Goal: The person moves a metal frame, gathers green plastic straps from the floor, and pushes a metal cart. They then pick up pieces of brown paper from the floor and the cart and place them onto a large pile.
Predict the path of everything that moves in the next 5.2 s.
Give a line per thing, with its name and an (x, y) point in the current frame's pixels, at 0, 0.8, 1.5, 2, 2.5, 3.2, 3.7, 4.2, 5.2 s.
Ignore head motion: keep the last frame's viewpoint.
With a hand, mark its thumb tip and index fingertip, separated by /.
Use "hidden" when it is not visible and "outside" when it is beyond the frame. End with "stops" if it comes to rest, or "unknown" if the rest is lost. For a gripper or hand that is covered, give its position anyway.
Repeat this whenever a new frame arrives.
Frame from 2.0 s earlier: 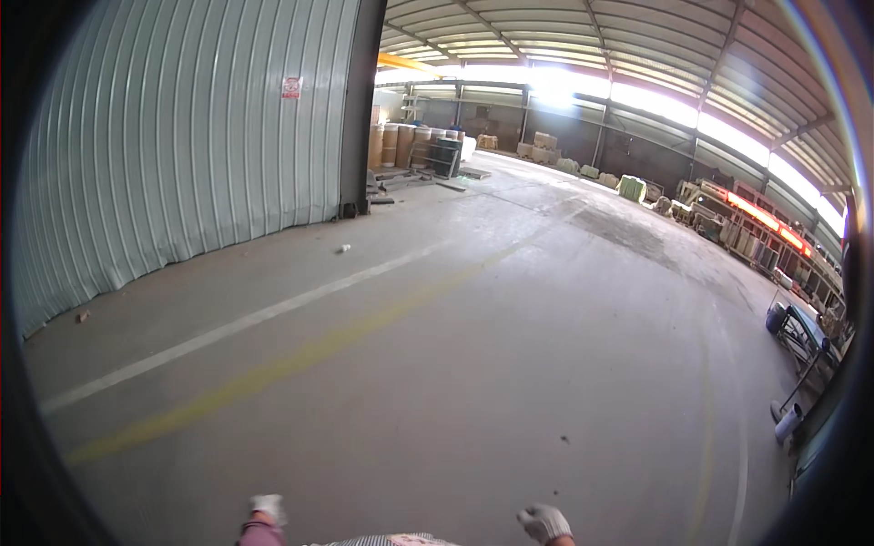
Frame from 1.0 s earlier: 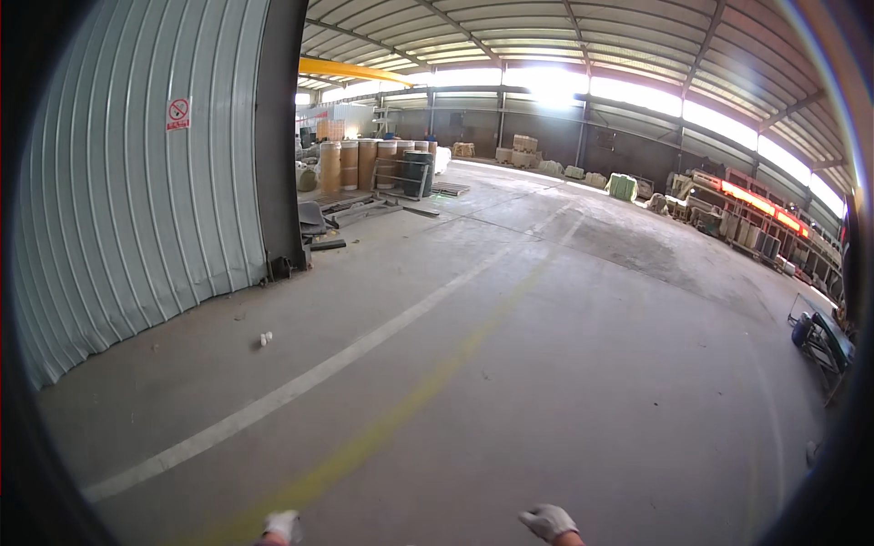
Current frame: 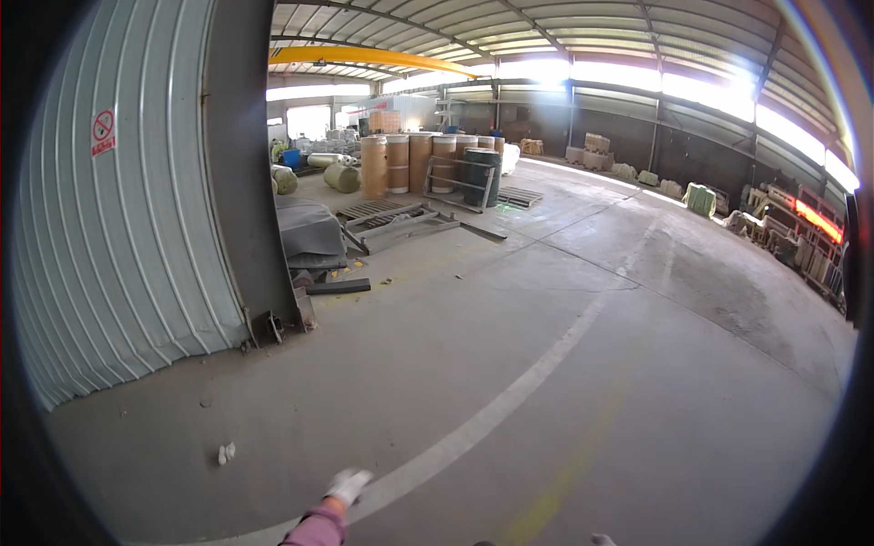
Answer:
gray metal frame with rusty patches: (396, 222) (396, 222) (396, 222) (396, 222) (396, 222) (396, 222) (388, 230) (392, 203) (407, 192)
left hand: (365, 477)/(364, 486) (402, 322)/(399, 330) (431, 262)/(430, 267) (470, 200)/(468, 204) (434, 228)/(439, 227) (421, 210)/(419, 211) (417, 215)/(415, 215) (391, 217)/(394, 214) (386, 185)/(384, 189)
right hand: outside/(590, 537) (537, 303)/(541, 312) (523, 224)/(524, 229) (552, 264)/(553, 267) (475, 193)/(476, 194) (420, 215)/(422, 218) (414, 242)/(416, 244) (422, 212)/(424, 216) (413, 181)/(414, 185)

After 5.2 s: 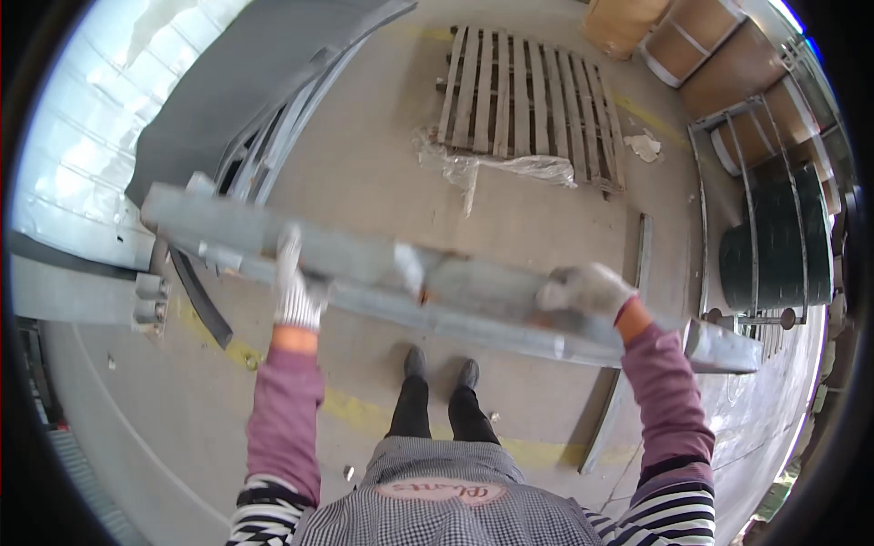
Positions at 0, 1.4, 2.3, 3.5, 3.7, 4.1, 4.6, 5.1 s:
gray metal frame with rusty patches: (437, 308) (399, 300) (470, 270) (476, 227) (487, 211) (510, 223) (524, 234) (524, 234)
left hand: (293, 231)/(301, 227) (426, 296)/(424, 293) (387, 253)/(397, 250) (402, 337)/(400, 338) (377, 300)/(389, 294) (370, 300)/(379, 297) (364, 366)/(382, 387) (486, 359)/(482, 367)
right hand: (538, 299)/(555, 284) (525, 277)/(528, 203) (524, 281)/(523, 278) (506, 354)/(501, 347) (512, 334)/(506, 325) (496, 331)/(492, 327) (502, 519)/(505, 513) (638, 442)/(640, 432)

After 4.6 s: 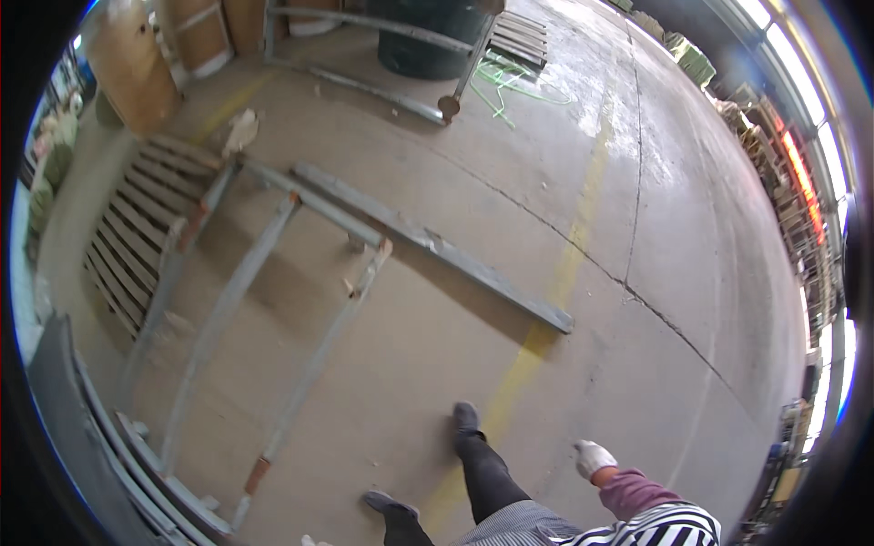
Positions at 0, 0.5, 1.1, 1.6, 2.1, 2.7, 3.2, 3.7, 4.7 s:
gray metal frame with round feet: (376, 27) (376, 27) (376, 27) (376, 27) (345, 27) (314, 47) (317, 19) (267, 12) (233, 77)
left hand: (300, 536)/(327, 532) (289, 442)/(304, 447) (296, 83)/(308, 81) (244, 171)/(259, 177) (273, 42)/(275, 42) outside outside outside outside/(194, 10)
right hand: (572, 455)/(568, 445) (498, 270)/(486, 258) (568, 94)/(568, 98) outside outside outside outside outside outside

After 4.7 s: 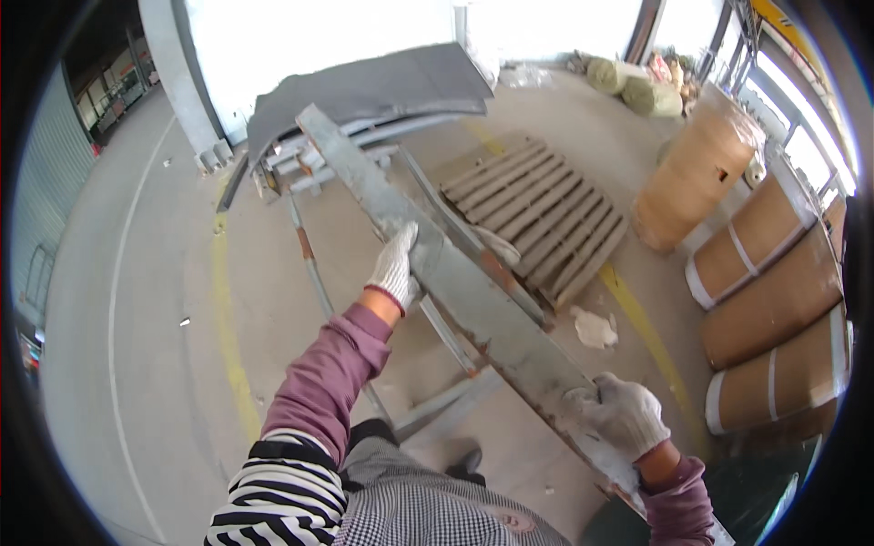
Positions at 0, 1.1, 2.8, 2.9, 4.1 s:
gray metal frame with round feet: (471, 307) (387, 279) (406, 234) (403, 237) (418, 272)
left hand: (414, 228)/(428, 230) (267, 285)/(277, 290) (288, 231)/(293, 235) (289, 230)/(294, 233) (309, 251)/(309, 256)
right hand: (581, 399)/(601, 399) (317, 383)/(333, 383) (393, 232)/(394, 243) (394, 231)/(397, 242) (323, 325)/(328, 321)

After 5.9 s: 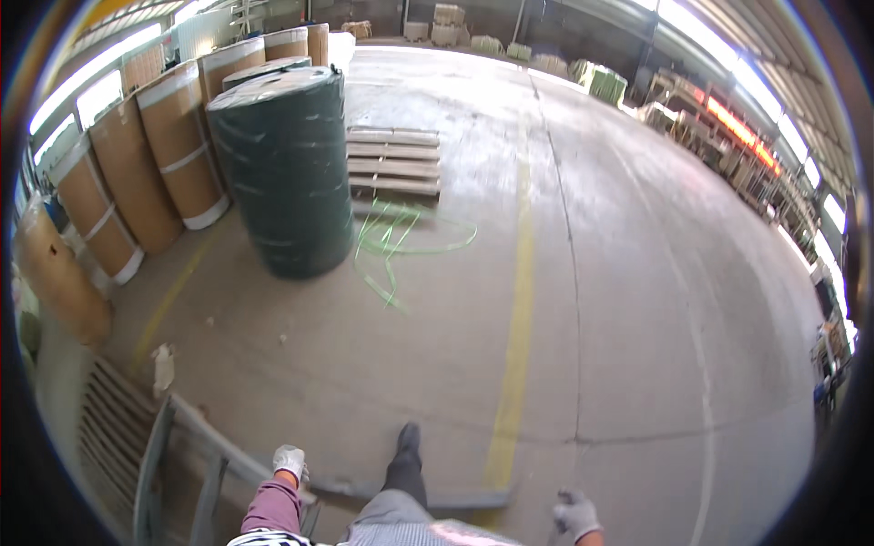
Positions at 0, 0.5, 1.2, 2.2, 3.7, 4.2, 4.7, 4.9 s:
bunch of green plastic straps: (392, 235) (392, 235) (392, 235) (418, 251) (674, 174) (739, 222) (743, 197) (756, 220)
left hand: (309, 460)/(307, 461) (380, 318)/(365, 316) (435, 232)/(426, 235) (448, 216)/(438, 218) (683, 169)/(684, 173) (742, 211)/(742, 215) (748, 201)/(750, 204) (756, 215)/(758, 219)
right hand: (550, 513)/(554, 505) (571, 447)/(572, 439) (458, 191)/(454, 190) (425, 249)/(427, 251) (670, 197)/(671, 197) (742, 230)/(742, 230) (749, 210)/(748, 211) (762, 219)/(761, 220)

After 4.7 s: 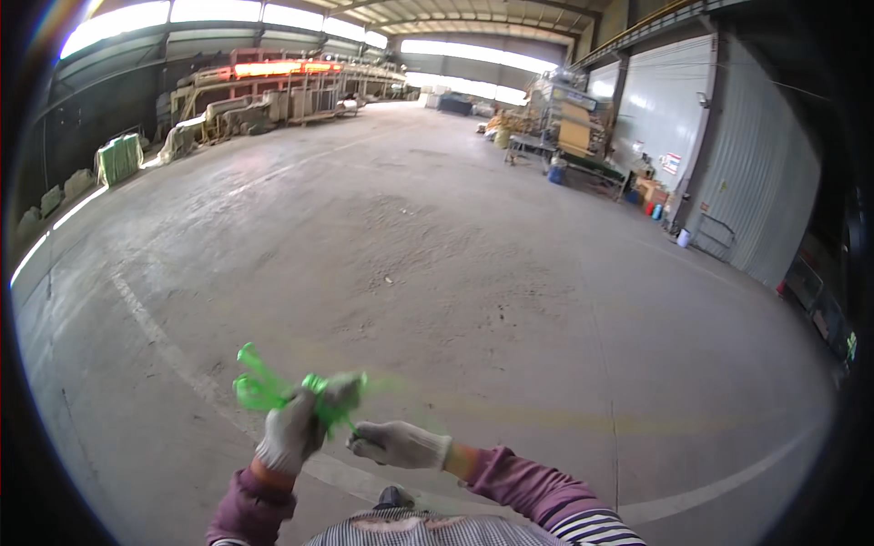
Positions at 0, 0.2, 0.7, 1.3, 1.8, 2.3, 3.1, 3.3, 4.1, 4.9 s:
bunch of green plastic straps: (289, 392) (389, 337) (347, 203) (376, 158) (348, 143) (350, 119) (387, 114) (395, 114) (412, 106) (441, 107)
left hand: (322, 399)/(338, 396) (383, 356)/(396, 353) (360, 212)/(364, 216) (372, 173)/(374, 175) (349, 144)/(350, 147) (353, 122)/(358, 125) (372, 112)/(372, 112) (386, 108)/(383, 104) (413, 109)/(413, 110) (439, 112)/(440, 113)
right hand: (366, 443)/(363, 437) (410, 333)/(405, 332) (375, 220)/(371, 222) (379, 165)/(377, 166) (348, 143)/(346, 145) (355, 125)/(357, 125) (390, 119)/(391, 120) (399, 118)/(401, 117) (413, 114)/(414, 113) (440, 113)/(440, 114)

